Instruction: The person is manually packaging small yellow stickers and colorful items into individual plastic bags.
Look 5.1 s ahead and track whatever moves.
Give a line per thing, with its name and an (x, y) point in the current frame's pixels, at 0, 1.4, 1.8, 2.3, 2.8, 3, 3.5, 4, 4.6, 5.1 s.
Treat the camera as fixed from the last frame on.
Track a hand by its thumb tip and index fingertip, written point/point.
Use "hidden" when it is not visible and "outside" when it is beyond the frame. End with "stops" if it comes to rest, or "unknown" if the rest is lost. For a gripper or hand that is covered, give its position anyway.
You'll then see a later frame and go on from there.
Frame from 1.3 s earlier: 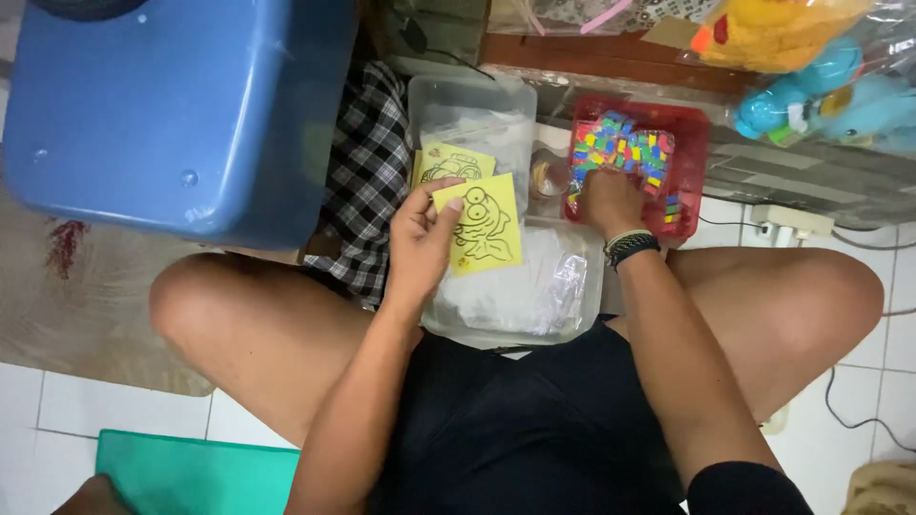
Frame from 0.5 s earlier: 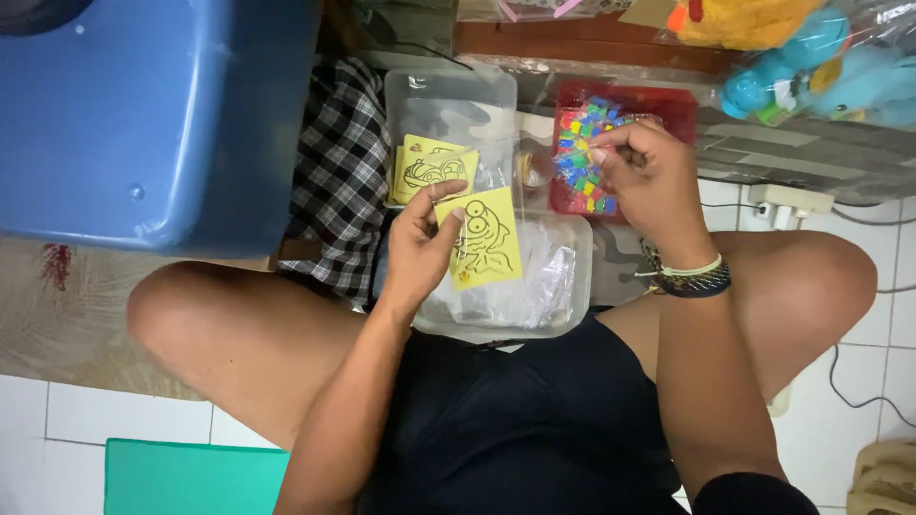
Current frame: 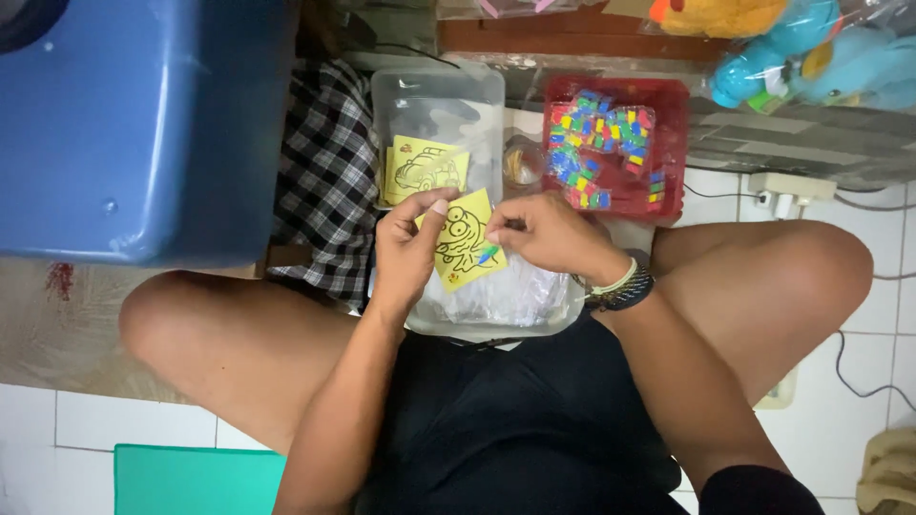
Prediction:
yellow octopus picture card: (462, 240) (480, 255) (480, 254) (469, 238) (479, 214) (485, 215) (480, 216) (480, 216) (478, 220) (468, 227)
clear plastic bag: (459, 227) (480, 241) (481, 243) (470, 221) (482, 202) (487, 201) (483, 199) (483, 200) (477, 205) (467, 209)
small multicolored packet strip: (488, 253) (498, 227) (492, 235) (481, 250) (500, 234) (508, 240) (497, 242) (494, 242) (502, 237) (496, 243)
left hand: (444, 210)/(454, 194) (476, 233)/(483, 227) (472, 228)/(483, 226) (446, 208)/(467, 199) (488, 244)/(489, 230) (487, 250)/(489, 245) (485, 235)/(484, 255) (480, 232)/(471, 257) (459, 222)/(422, 162) (451, 215)/(454, 184)
right hand: (498, 240)/(496, 241) (509, 209)/(504, 212) (493, 224)/(495, 226) (518, 180)/(531, 120) (516, 178)/(512, 182) (519, 173)/(518, 179) (512, 170)/(511, 178) (514, 169)/(509, 177) (503, 183)/(506, 185) (504, 179)/(514, 117)

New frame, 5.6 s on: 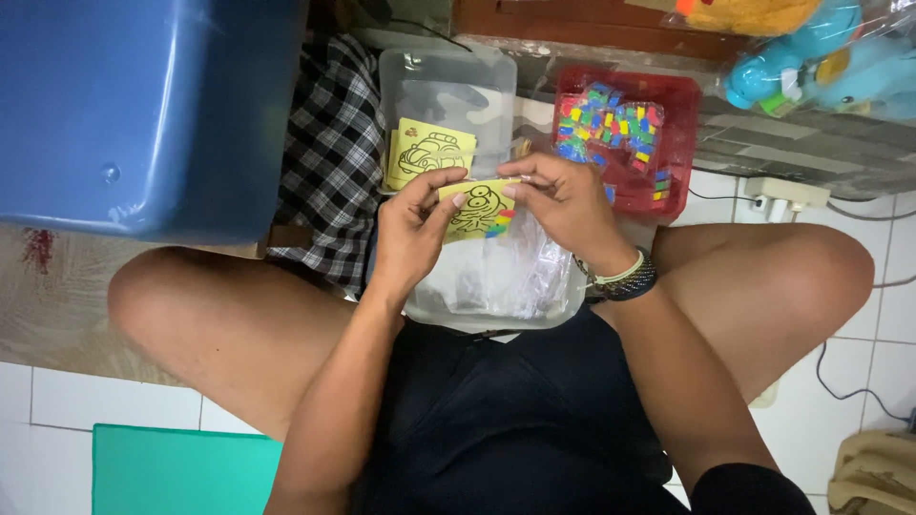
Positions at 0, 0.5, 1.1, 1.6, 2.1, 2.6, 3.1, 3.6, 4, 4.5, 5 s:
yellow octopus picture card: (478, 210) (477, 214) (482, 212) (563, 193) (901, 219) (640, 366) hidden hidden hidden hidden hidden
clear plastic bag: (478, 200) (477, 207) (482, 207) (565, 190) (904, 218) (640, 366) hidden hidden hidden hidden hidden
small multicolored packet strip: (499, 223) (500, 224) (512, 228) (594, 231) (892, 268) hidden hidden hidden hidden hidden hidden
clear plastic bag: hidden hidden hidden hidden hidden hidden hidden hidden (434, 236) (433, 256) (435, 248)
left hand: (466, 199)/(468, 171) (454, 195)/(446, 196) (453, 200)/(444, 202) (457, 236)/(458, 224) (448, 279)/(452, 240) (432, 269)/(442, 256) (436, 265)/(446, 257) (458, 232)/(462, 224) (436, 207)/(443, 199) (428, 206)/(435, 193) (416, 215)/(416, 201)
right hand: (506, 193)/(497, 169) (499, 190)/(507, 186) (516, 179)/(520, 171) (594, 166)/(588, 160) outside (667, 369)/(668, 365) (650, 324)/(667, 311) (867, 301)/(870, 305) (486, 199)/(560, 96) (454, 239)/(456, 249) (461, 208)/(458, 218)

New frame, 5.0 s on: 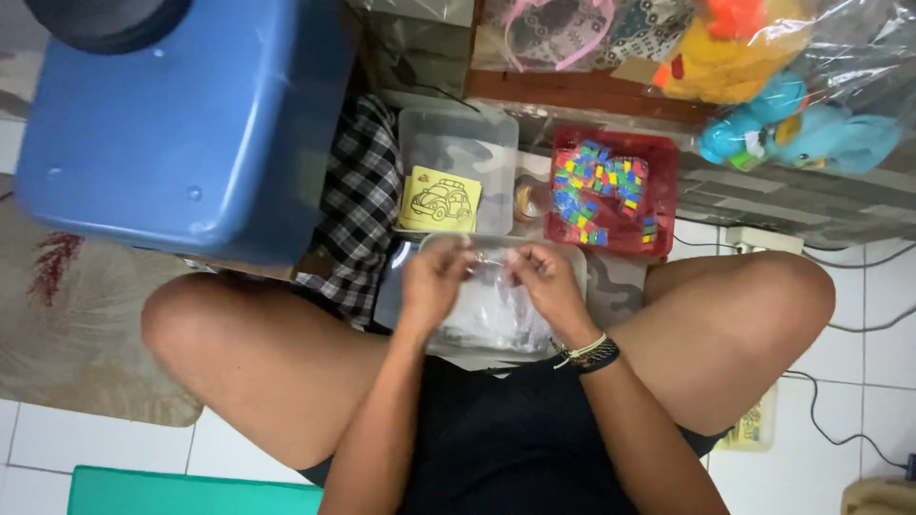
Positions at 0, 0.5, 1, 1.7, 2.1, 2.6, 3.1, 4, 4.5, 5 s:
yellow car picture card: (441, 202) (441, 202) (439, 201) (450, 197) (562, 143) (524, 203) (498, 224) (571, 153) (560, 169) (548, 183)
clear plastic bag: (488, 286) (437, 250) (424, 231) (438, 256) (491, 218) (480, 184) (483, 215) (494, 215) (506, 230) (503, 236)
left hand: (474, 259)/(473, 247) (428, 239)/(422, 227) (427, 235)/(420, 223) (432, 255)/(424, 239) (483, 234)/(479, 214) (473, 198)/(465, 183) (498, 241)/(504, 176) (476, 223)/(477, 214) (494, 237)/(494, 227) (497, 236)/(501, 222)
right hand: (511, 253)/(507, 261) (463, 203)/(463, 172) (459, 209)/(470, 190) (472, 196)/(472, 171) (600, 122)/(585, 106) (516, 198)/(524, 194) (508, 202)/(512, 215) (607, 152)/(617, 139) (601, 158)/(606, 142) (575, 156)/(563, 145)

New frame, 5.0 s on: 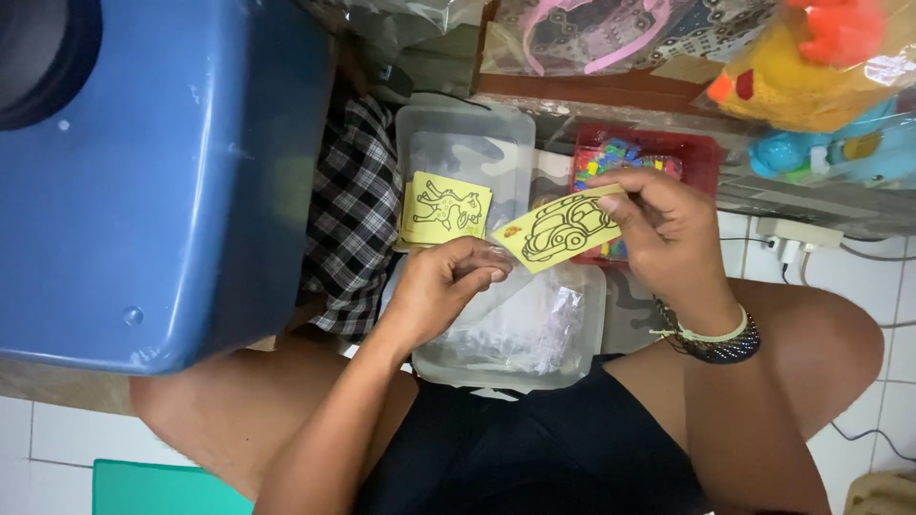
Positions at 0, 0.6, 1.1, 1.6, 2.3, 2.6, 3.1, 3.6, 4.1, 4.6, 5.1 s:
yellow car picture card: (564, 229) (504, 270) (487, 282) (477, 264) (466, 256) (488, 265) (501, 270) (499, 269) (499, 266) (514, 267) (489, 261)
clear plastic bag: (508, 275) (509, 261) (496, 264) (479, 246) (469, 240) (495, 248) (504, 258) (504, 251) (502, 251) (518, 243) (495, 237)
small multicolored packet strip: hidden hidden hidden hidden hidden (614, 212) (545, 254) (519, 243) (509, 273) (520, 282) (500, 276)
left hand: (501, 274)/(506, 258) (495, 268)/(497, 253) (483, 265)/(483, 243) (479, 258)/(466, 252) (465, 251)/(458, 243) (480, 264)/(477, 246) (489, 271)/(489, 252) (492, 268)/(495, 253) (492, 266)/(492, 254) (491, 271)/(479, 206) (472, 247)/(479, 217)
right hand: (599, 198)/(585, 183) (534, 228)/(526, 214) (525, 263)/(525, 249) (631, 204)/(641, 192) (642, 204)/(635, 198) (600, 227)/(603, 209) (551, 264)/(542, 247) (558, 248)/(555, 208) (539, 251)/(535, 242) (547, 215)/(547, 230) (521, 251)/(518, 208)

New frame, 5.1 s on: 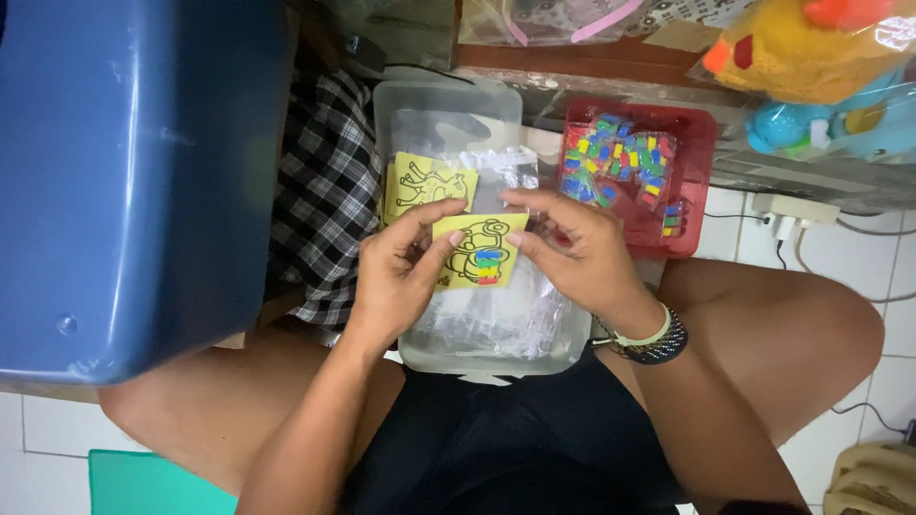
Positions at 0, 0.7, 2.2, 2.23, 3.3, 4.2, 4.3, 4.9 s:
yellow car picture card: (477, 250) (482, 252) (492, 249) (488, 253) (451, 258) (480, 282) stops
clear plastic bag: (482, 225) (483, 235) (496, 224) (492, 229) (449, 232) (486, 261) stops
small multicolored packet strip: (488, 266) (496, 262) (504, 267) (500, 266) (466, 273) (484, 296) stops
thin wooden toothpick: hidden hidden hidden hidden hidden (518, 223) (520, 217) (499, 241)
left hand: (459, 236)/(465, 203) (464, 241)/(459, 208) (477, 250)/(476, 211) (475, 249)/(477, 213) (438, 222)/(447, 208) (471, 251)/(478, 243) stops
right hand: (510, 239)/(507, 194) (512, 227)/(513, 221) (523, 210)/(531, 211) (517, 219)/(526, 218) (531, 216)/(530, 213) (510, 228)/(514, 221) (511, 218)/(516, 211) (508, 227)/(505, 218)

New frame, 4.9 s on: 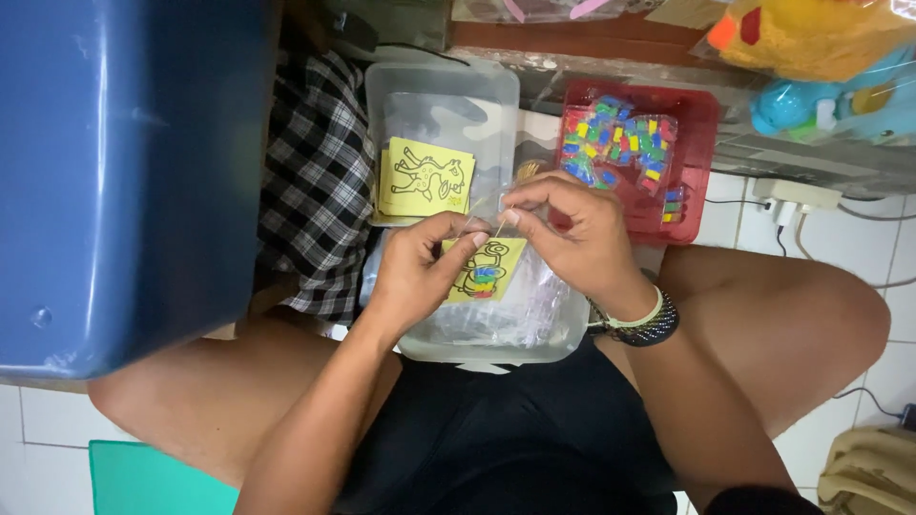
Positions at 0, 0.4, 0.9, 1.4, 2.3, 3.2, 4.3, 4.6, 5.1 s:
yellow car picture card: (481, 269) (471, 259) (470, 254) (476, 264) (489, 231) (495, 191) (466, 235) stops
clear plastic bag: (485, 249) (477, 236) (472, 231) (476, 238) (499, 197) (506, 152) (470, 210) (471, 224) (473, 229)
small multicolored packet strip: (485, 282) (479, 272) (483, 270) (492, 282) (497, 257) (499, 220) (478, 255) stops
left hand: (475, 241)/(480, 232) (466, 227)/(472, 217) (476, 235)/(471, 193) (475, 236)/(482, 207) (481, 250)/(484, 227) (466, 233)/(477, 216) (450, 215)/(455, 167) (458, 226)/(470, 193) (452, 225)/(463, 199)
right hand: (507, 215)/(504, 206) (508, 210)/(503, 169) (505, 218)/(503, 222) (511, 202)/(511, 229) (530, 181)/(528, 182) (504, 220)/(508, 194) (521, 197)/(540, 162) (506, 222)/(497, 199) (523, 205)/(504, 189)

